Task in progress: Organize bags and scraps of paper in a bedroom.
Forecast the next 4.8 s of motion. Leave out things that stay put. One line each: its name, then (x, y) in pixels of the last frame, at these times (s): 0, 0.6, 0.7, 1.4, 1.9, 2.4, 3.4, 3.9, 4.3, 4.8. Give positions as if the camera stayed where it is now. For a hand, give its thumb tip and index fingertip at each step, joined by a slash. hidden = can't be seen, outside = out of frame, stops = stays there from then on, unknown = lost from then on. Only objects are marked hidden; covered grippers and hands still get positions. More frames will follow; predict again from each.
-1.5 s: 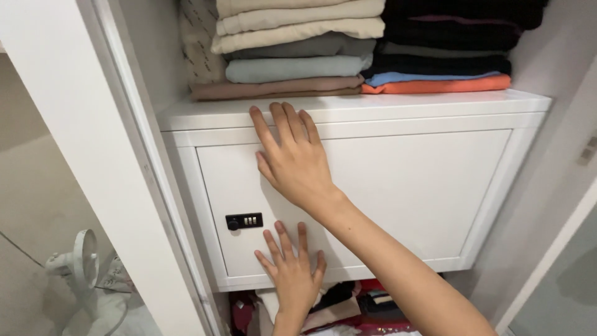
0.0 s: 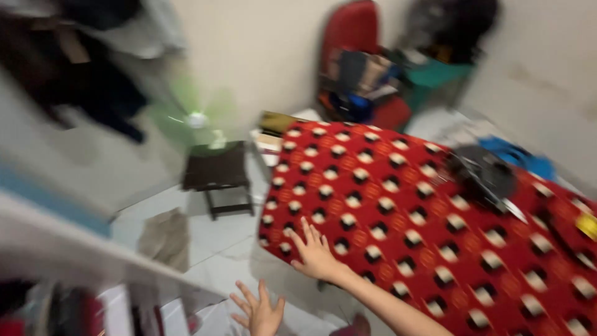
black handbag with chain: (483, 175) (481, 169) (475, 171) (455, 187) (415, 211) (422, 205) (394, 220) (389, 225) (398, 225) (403, 238)
left hand: (284, 299)/(262, 279) (377, 276)/(364, 257) (384, 276)/(369, 260) (412, 234)/(403, 235) (402, 241)/(376, 236) (416, 247)/(391, 228) (388, 243)/(374, 235) (385, 251)/(378, 247) (390, 244)/(382, 231) (404, 261)/(403, 240)
right hand: (293, 265)/(290, 230) (464, 200)/(498, 188) (475, 191)/(504, 184) (455, 239)/(457, 229) (450, 230)/(457, 212) (422, 249)/(414, 234) (414, 260)/(409, 253) (405, 254)/(401, 247) (408, 249)/(414, 248) (397, 259)/(395, 255)

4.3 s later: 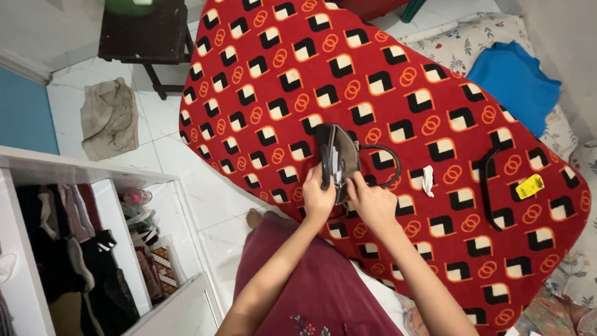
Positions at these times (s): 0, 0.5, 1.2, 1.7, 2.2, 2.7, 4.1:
black handbag with chain: (337, 161) (348, 168) (347, 172) (346, 191) (356, 225) stops
long white paper receipt: hidden hidden hidden (417, 190) (398, 197) (393, 178) (393, 183)
left hand: (329, 174)/(325, 158) (340, 195)/(344, 173) (334, 188)/(337, 171) (349, 232)/(352, 194) (401, 219)/(410, 169) (386, 180)/(397, 179) (406, 206)/(404, 180)
right hand: (350, 181)/(357, 180) (348, 179)/(347, 174) (340, 184)/(347, 173) (424, 192)/(424, 183) (397, 199)/(398, 191) (421, 206)/(411, 181) (445, 204)/(468, 194)

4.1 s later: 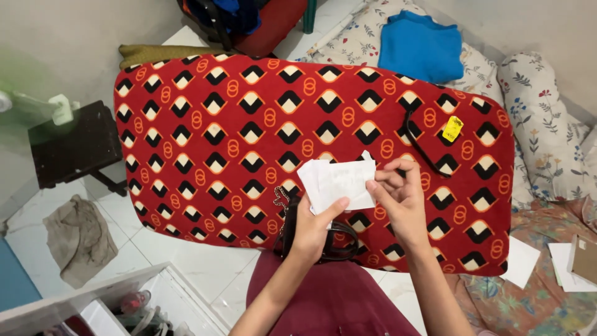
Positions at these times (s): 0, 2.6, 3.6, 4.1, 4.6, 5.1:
long white paper receipt: (326, 185) (392, 175) (351, 175) (336, 182) (334, 184) (345, 181)
square white paper slip: hidden (438, 138) (394, 152) (411, 143) (413, 184) (413, 184)
left hand: (344, 199)/(337, 178) (111, 243)/(66, 190) (362, 179)/(369, 163) (343, 179)/(360, 173) (357, 196)/(347, 179) (345, 197)/(336, 181)
right hand: (373, 184)/(389, 167) (440, 166)/(446, 131) (394, 174)/(399, 156) (425, 150)/(429, 145) (333, 198)/(334, 177) (351, 181)/(347, 169)

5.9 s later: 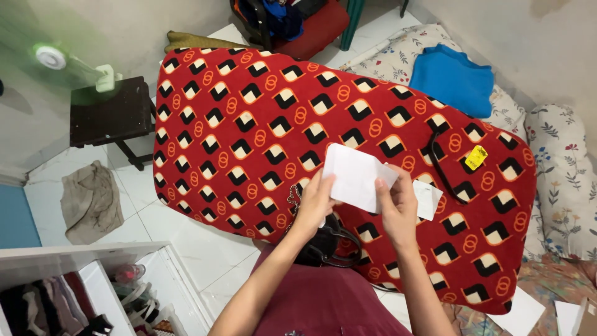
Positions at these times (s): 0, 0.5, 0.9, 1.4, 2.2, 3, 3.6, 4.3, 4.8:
long white paper receipt: (358, 177) (366, 170) (375, 163) (453, 4) outside (386, 75) (377, 98) (379, 114) (387, 116)
left hand: (336, 175)/(341, 170) (327, 171)/(338, 172) (329, 166)/(331, 167) (373, 12)/(368, 5) (396, 9)/outside (369, 75)/(375, 85) (362, 80)/(378, 103) (360, 96)/(373, 130) (383, 143)/(366, 77)
right hand: (378, 181)/(382, 168) (397, 174)/(404, 165) (411, 166)/(413, 168) (522, 22)/(539, 17) outside (426, 92)/(436, 45) (400, 126)/(402, 111) (377, 147)/(380, 138) (397, 134)/(405, 131)

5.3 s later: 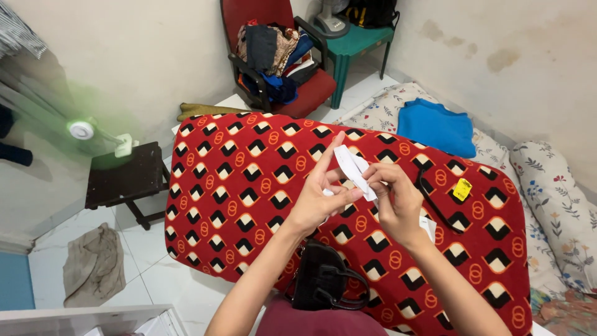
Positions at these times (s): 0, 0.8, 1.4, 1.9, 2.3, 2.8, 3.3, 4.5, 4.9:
long white paper receipt: (355, 172) (359, 189) (334, 177) (338, 206) (327, 196) (336, 188) (345, 206) (363, 181) (349, 211)
left hand: (359, 194)/(337, 134) (357, 203)/(345, 156) (335, 195)/(309, 143) (326, 204)/(323, 157) (321, 200)/(321, 168) (324, 191)/(320, 162) (320, 202)/(331, 193) (312, 202)/(311, 190) (336, 210)/(347, 209)
right hand: (372, 180)/(374, 176) (382, 201)/(378, 198) (355, 214)/(366, 201) (367, 190)/(368, 184) (378, 191)/(374, 178) (330, 213)/(332, 203) (350, 225)/(351, 216) (400, 198)/(415, 177) (352, 245)/(344, 236)

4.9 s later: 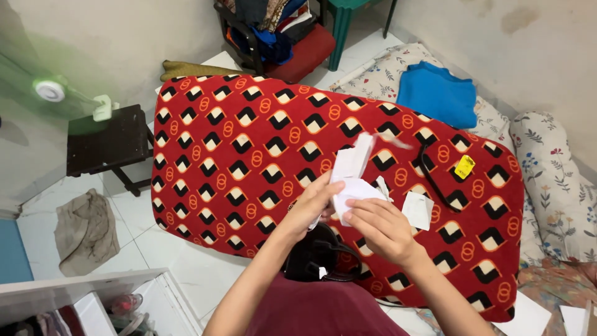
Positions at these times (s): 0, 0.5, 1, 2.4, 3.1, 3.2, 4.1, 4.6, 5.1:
long white paper receipt: (354, 184) (334, 182) (335, 196) (382, 210) (390, 226) (392, 250) hidden hidden hidden
small folded paper slip: hidden hidden hidden hidden (336, 208) (341, 206) (347, 214) (355, 209) (353, 218)
crumpled white paper scrap: (383, 187) (383, 187) (383, 187) hidden (415, 221) (411, 245) hidden hidden hidden
left hand: (340, 183)/(350, 180) (332, 179)/(343, 195) (342, 204)/(349, 216) (339, 222)/(344, 228) (336, 211)/(337, 191) (341, 208)/(341, 190) (346, 215)/(345, 210) (346, 222)/(339, 208) (334, 204)/(337, 206)
right hand: (357, 220)/(350, 212) (359, 217)/(351, 202) (348, 206)/(350, 185) (389, 211)/(392, 201) (417, 231)/(417, 219) (413, 254)/(413, 242) (357, 218)/(356, 215) (365, 210)/(366, 209) (369, 218)/(371, 215)

